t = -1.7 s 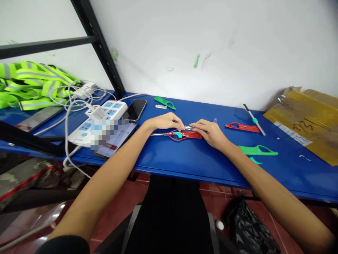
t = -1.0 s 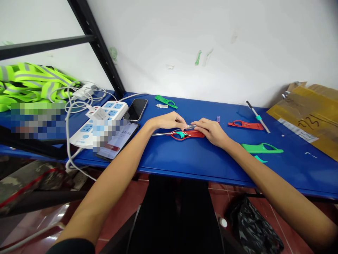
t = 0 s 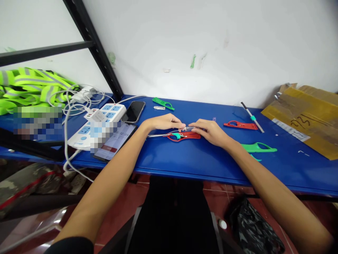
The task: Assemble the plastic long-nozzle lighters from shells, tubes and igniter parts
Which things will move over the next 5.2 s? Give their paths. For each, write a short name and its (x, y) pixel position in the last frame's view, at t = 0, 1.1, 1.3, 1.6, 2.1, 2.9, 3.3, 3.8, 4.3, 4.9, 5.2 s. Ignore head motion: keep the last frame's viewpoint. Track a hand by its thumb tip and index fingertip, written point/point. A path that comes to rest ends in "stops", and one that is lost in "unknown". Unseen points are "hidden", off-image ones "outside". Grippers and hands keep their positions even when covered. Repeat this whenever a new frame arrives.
green plastic shell half: (258, 148) (258, 148) (258, 148) (258, 148) (258, 148) (258, 148) (258, 148) (258, 148) (258, 148) (253, 149) (239, 139)
small silver igniter part: (187, 128) (187, 134) (186, 134) (186, 134) (184, 135) (187, 132) hidden hidden hidden (194, 133) (194, 133)
left hand: (185, 128)/(182, 133) (178, 136)/(177, 134) (178, 134)/(176, 135) (177, 133)/(176, 135) (179, 134)/(176, 136) (175, 139)/(175, 133) (174, 138)/(174, 135) (173, 139)/(174, 135) (174, 142)/(176, 136) (172, 140)/(171, 127) (168, 138)/(168, 130)
right hand: (192, 129)/(186, 127) (192, 135)/(187, 135) (192, 136)/(187, 135) (192, 136)/(185, 134) (190, 139)/(183, 135) (189, 137)/(184, 132) (184, 139)/(178, 138) (184, 139)/(179, 138) (187, 142)/(180, 135) (252, 148)/(240, 143) (236, 143)/(228, 134)

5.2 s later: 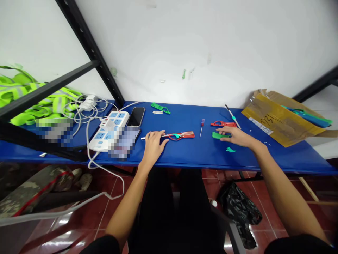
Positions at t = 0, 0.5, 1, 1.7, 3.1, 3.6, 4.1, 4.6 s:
red plastic shell cover: (224, 124) (219, 122) (191, 116) (179, 135) (176, 135) (176, 135) (176, 135) (181, 135)
right hand: (220, 139)/(215, 132) (218, 122)/(216, 120) (192, 118)/(188, 109) (179, 140)/(173, 130) (180, 137)/(174, 132) (181, 136)/(176, 133) (180, 138)/(175, 133) (184, 132)/(185, 137)

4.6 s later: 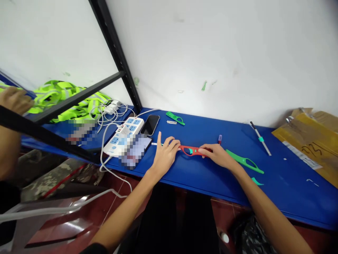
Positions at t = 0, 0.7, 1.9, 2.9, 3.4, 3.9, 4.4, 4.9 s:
red long-nozzle lighter body with metal tube: (188, 150) (188, 186) (187, 196) (185, 169) (178, 154) (178, 154) (181, 153) (169, 152)
left hand: (179, 147)/(182, 145) (198, 189)/(198, 198) (159, 205)/(175, 176) (185, 166)/(190, 173) (184, 150)/(184, 156) (183, 148)/(184, 156) (180, 147)/(186, 150) (180, 151)/(174, 149)
right hand: (197, 149)/(198, 153) (198, 209)/(197, 217) (187, 220)/(187, 225) (181, 180)/(179, 182) (290, 183)/(292, 179) (311, 182)/(316, 183) (281, 173)/(281, 174) (193, 166)/(190, 167)

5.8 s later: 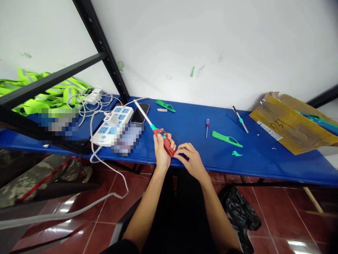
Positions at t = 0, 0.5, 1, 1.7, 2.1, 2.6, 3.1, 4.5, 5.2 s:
red long-nozzle lighter body with metal tube: (160, 134) (159, 133) (162, 134) (165, 129) (169, 131) (175, 127) (176, 128) (185, 129) (186, 128)
small screwdriver with purple and red handle: (207, 126) (207, 126) (207, 126) (207, 126) (202, 128) (201, 147) (200, 147) (197, 154) (196, 152)
left hand: (161, 133)/(164, 131) (162, 132)/(164, 131) (163, 133)/(166, 130) (169, 130)/(177, 133) (171, 131)/(178, 134) (174, 132)/(181, 134) (176, 134)/(181, 143) (182, 135)/(178, 146) (181, 135)/(179, 144)
right hand: (175, 155)/(174, 155) (175, 153)/(174, 155) (174, 153)/(174, 152) (197, 127)/(201, 129) (200, 120)/(201, 116) (201, 145)/(211, 146) (201, 146)/(211, 145) (198, 157)/(198, 158) (199, 154)/(199, 153)

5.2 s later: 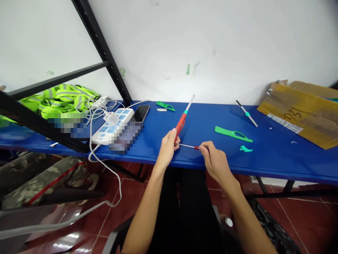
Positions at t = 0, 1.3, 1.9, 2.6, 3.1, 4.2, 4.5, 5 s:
red long-nozzle lighter body with metal tube: (182, 121) (180, 118) (177, 119) (173, 116) (175, 118) (176, 120) (178, 121) (181, 122)
small screwdriver with purple and red handle: (197, 147) (194, 147) (194, 148) (192, 152) stops
left hand: (177, 127)/(177, 139) (173, 126)/(180, 122) (172, 125)/(177, 122) (174, 130)/(172, 120) (161, 128)/(174, 122) (162, 127)/(176, 125) (164, 127)/(177, 126) (166, 126)/(179, 127)
right hand: (199, 148)/(200, 148) (197, 150)/(196, 149) (195, 150)/(195, 151) (195, 150)/(196, 157) (192, 153)/(192, 157) (192, 156)/(190, 153) (190, 155)/(192, 153) (191, 156)/(189, 152)

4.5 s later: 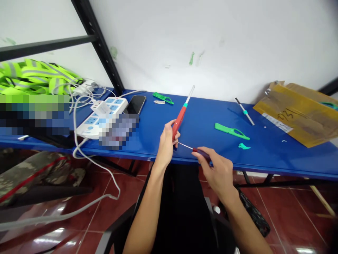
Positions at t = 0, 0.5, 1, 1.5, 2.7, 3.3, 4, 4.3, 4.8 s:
red long-nozzle lighter body with metal tube: (181, 116) (186, 117) (184, 117) (186, 113) (198, 97) (202, 98) (291, 92) (332, 103) outside
small screwdriver with purple and red handle: (195, 150) (196, 151) (194, 150) (198, 150) (202, 130) stops
left hand: (167, 122)/(178, 121) (169, 121)/(180, 122) (168, 121)/(179, 121) (175, 122)/(179, 119) (183, 128)/(184, 124) (184, 128)/(185, 125) (185, 129)/(186, 126) (185, 130)/(185, 125) (167, 97)/(173, 94)
right hand: (195, 153)/(195, 150) (195, 154)/(192, 149) (194, 148)/(189, 152) (199, 145)/(192, 154) (197, 103)/(195, 104) (199, 103)/(200, 102) (291, 96)/(285, 102) (332, 91)/(325, 104) (204, 103)/(198, 102)

